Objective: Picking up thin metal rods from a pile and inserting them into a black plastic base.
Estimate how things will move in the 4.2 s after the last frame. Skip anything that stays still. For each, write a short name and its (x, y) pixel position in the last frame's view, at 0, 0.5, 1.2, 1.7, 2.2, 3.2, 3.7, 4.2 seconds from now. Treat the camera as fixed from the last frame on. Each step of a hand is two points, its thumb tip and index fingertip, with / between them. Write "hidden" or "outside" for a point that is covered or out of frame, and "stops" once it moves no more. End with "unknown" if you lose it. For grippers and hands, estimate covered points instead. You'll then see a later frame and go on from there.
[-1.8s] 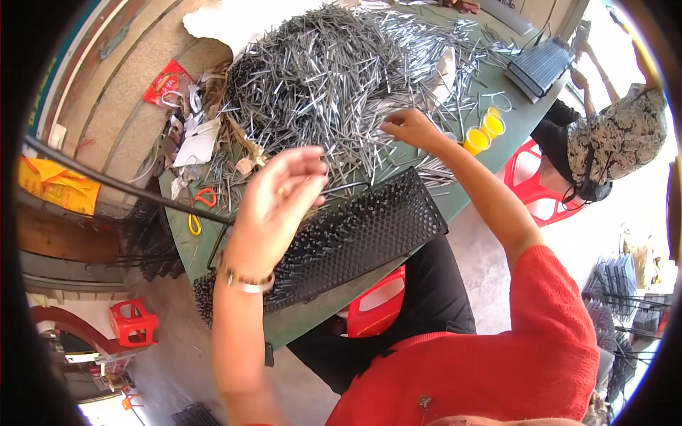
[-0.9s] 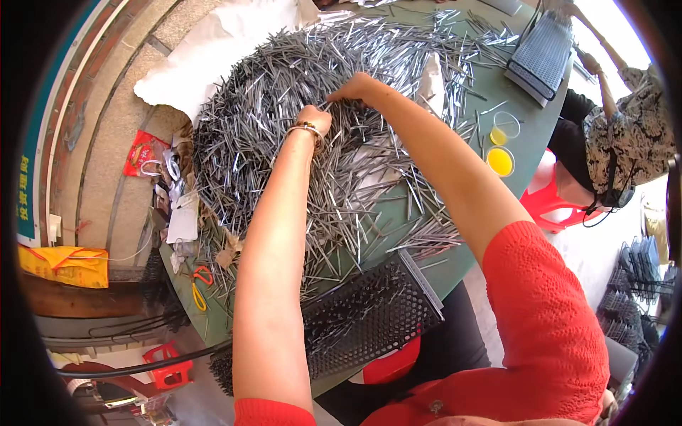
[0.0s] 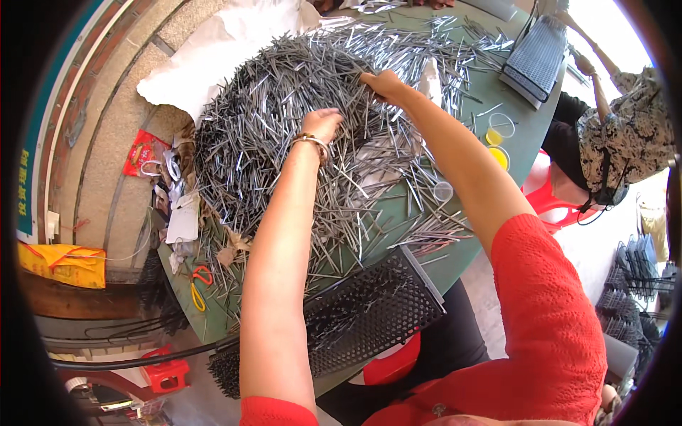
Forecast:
bundle of thin metal rods: hidden (331, 86) (278, 135) (303, 156) (317, 158) (289, 182) (303, 183) (287, 189)
left hand: (343, 115)/(343, 110) (350, 80)/(357, 94) (296, 129)/(298, 140) (317, 169)/(304, 176) (329, 168)/(302, 176) (309, 183)/(312, 195) (299, 166)/(300, 172) (278, 172)/(286, 176)
right hand: (361, 76)/(370, 89) (348, 116)/(358, 105) (360, 158)/(359, 149) (326, 189)/(350, 176) (330, 183)/(343, 181) (313, 200)/(329, 193) (320, 232)/(322, 184) (310, 223)/(311, 197)

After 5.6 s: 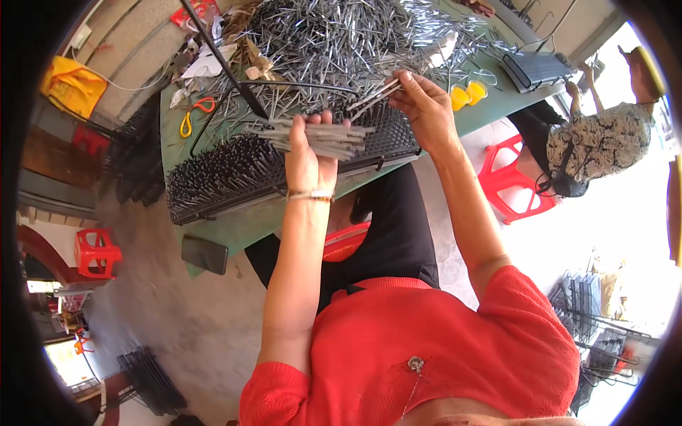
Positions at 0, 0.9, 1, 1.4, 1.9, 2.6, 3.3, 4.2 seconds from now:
bundle of thin metal rods: (318, 137) (322, 207) (321, 208) (327, 208) (326, 208) (323, 211) (248, 214) (243, 219)
a few thin metal rods: (374, 97) (363, 108) (363, 109) hidden hidden hidden hidden hidden
a few thin metal rods: hidden hidden hidden hidden hidden (322, 159) (287, 143) (281, 144)
left hand: (294, 118)/(306, 121) (329, 197)/(329, 199) (327, 197)/(327, 200) (336, 201)/(337, 207) (336, 202)/(340, 193) (332, 208)/(337, 190) (263, 203)/(253, 197) (247, 207)/(240, 209)
right hand: (408, 76)/(393, 74) (363, 94)/(361, 91) (363, 96)/(361, 91) (363, 101)/(360, 93) (359, 109)/(353, 99) (328, 152)/(326, 144) (290, 134)/(291, 128) (280, 139)/(281, 133)

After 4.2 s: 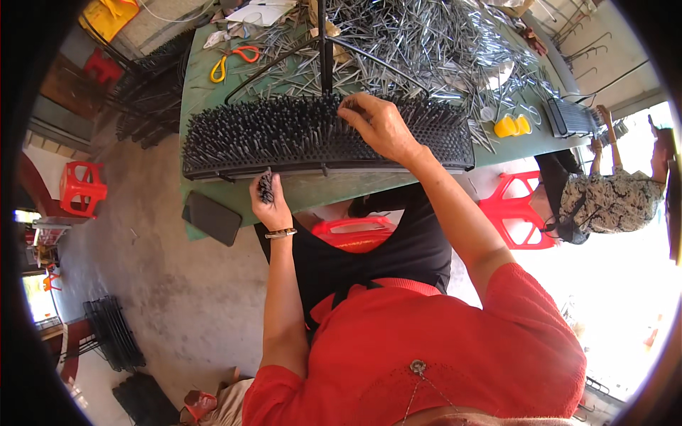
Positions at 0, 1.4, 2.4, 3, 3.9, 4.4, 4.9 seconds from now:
bundle of thin metal rods: (266, 189) (339, 200) (344, 204) (336, 202) (333, 207) stops
a few thin metal rods: hidden (364, 174) (360, 120) hidden hidden hidden hidden
a few thin metal rods: hidden hidden hidden (349, 177) (343, 120) (341, 121) (336, 122)
left hand: (274, 177)/(266, 177) (354, 189)/(360, 184) (360, 200)/(361, 190) (352, 192)/(353, 180) (345, 198)/(352, 189) stops
right hand: (344, 115)/(345, 108) (365, 143)/(362, 144) (363, 113)/(363, 102) (340, 167)/(342, 164) (344, 111)/(346, 101) (341, 113)/(341, 101) (336, 118)/(336, 103)

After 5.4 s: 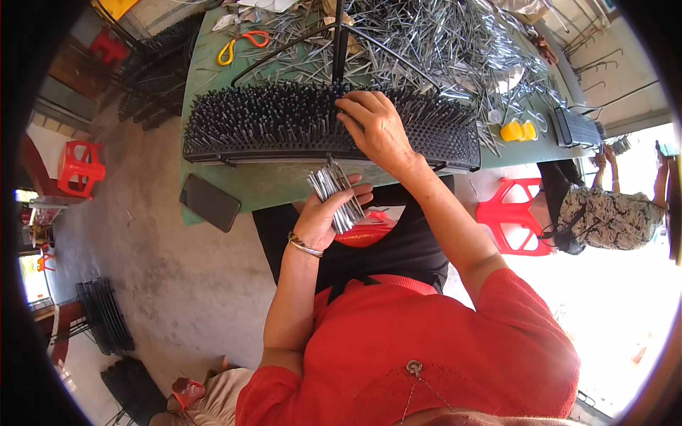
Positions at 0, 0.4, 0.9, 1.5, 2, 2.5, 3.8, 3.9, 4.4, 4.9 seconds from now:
a few thin metal rods: hidden hidden (348, 184) (340, 114) (333, 121) hidden hidden hidden hidden hidden
a few thin metal rods: hidden hidden hidden hidden hidden (340, 184) (336, 125) (331, 126) (329, 130) (333, 143)
right hand: (347, 117)/(344, 103) (353, 114)/(349, 99) (335, 161)/(338, 154) (345, 98)/(342, 92) (336, 115)/(335, 104) (333, 158)/(334, 156) (342, 112)/(343, 103) (335, 121)/(334, 109) (337, 130)/(326, 115) (335, 136)/(346, 136)

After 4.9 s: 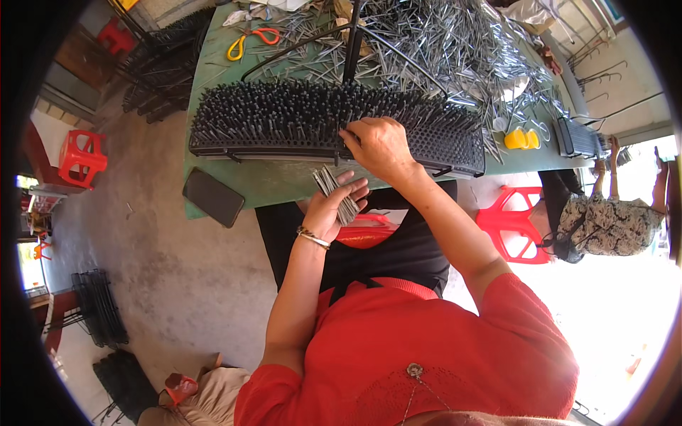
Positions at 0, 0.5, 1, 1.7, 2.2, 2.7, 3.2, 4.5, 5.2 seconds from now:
bundle of thin metal rods: (336, 195) (338, 186) (343, 183) (347, 190) (337, 197) (332, 196) (330, 199) (331, 203) (335, 204)
a few thin metal rods: (341, 143) (341, 142) (342, 131) (342, 125) hidden hidden hidden hidden hidden
a few thin metal rods: hidden hidden hidden hidden hidden (348, 172) (331, 122) (331, 125) hidden
left hand: (350, 184)/(353, 172) (351, 173)/(353, 163) (354, 173)/(351, 158) (359, 181)/(363, 170) (350, 191)/(362, 179) (347, 183)/(358, 176) (342, 186)/(350, 180) (346, 190)/(354, 181) (350, 192)/(358, 182)
right hand: (344, 136)/(355, 137) (343, 133)/(351, 128) (349, 129)/(346, 114) (347, 117)/(348, 108) (348, 146)/(352, 139) (344, 160)/(345, 159) (333, 113)/(335, 100) (337, 121)/(333, 103) (325, 130)/(321, 119)

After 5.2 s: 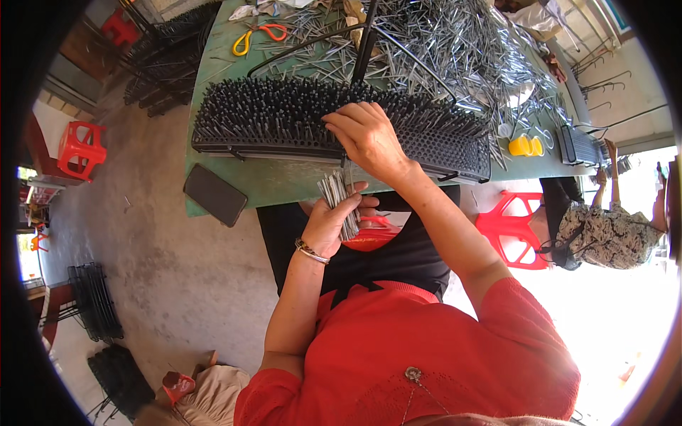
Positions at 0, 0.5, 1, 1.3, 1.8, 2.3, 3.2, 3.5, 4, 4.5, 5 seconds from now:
bundle of thin metal rods: (340, 206) (341, 198) (359, 183) (362, 191) (360, 194) (359, 192) (367, 192) (368, 192) (364, 192) (364, 192) (358, 201)
a few thin metal rods: hidden (351, 173) (387, 135) (378, 119) (368, 131) hidden hidden hidden hidden hidden hidden
a few thin metal rods: hidden hidden hidden hidden hidden (366, 171) (382, 119) (387, 119) (383, 123) hidden hidden
a few thin metal rods: hidden hidden hidden hidden hidden hidden hidden hidden hidden (373, 170) (372, 127)
left hand: (356, 195)/(364, 185) (357, 190)/(368, 178) (375, 168)/(386, 165) (380, 181)/(387, 177) (373, 188)/(382, 177) (371, 184)/(382, 172) (385, 183)/(394, 177) (386, 184)/(395, 179) (381, 184)/(388, 180) (378, 181)/(387, 173) (374, 185)/(385, 180)
right hand: (333, 130)/(329, 119) (347, 154)/(348, 150) (395, 111)/(395, 111) (391, 101)/(394, 98) (370, 125)/(373, 115) (368, 148)/(367, 144) (390, 106)/(390, 100) (396, 105)/(397, 100) (386, 118)/(390, 107) (374, 157)/(379, 153) (379, 110)/(381, 102)

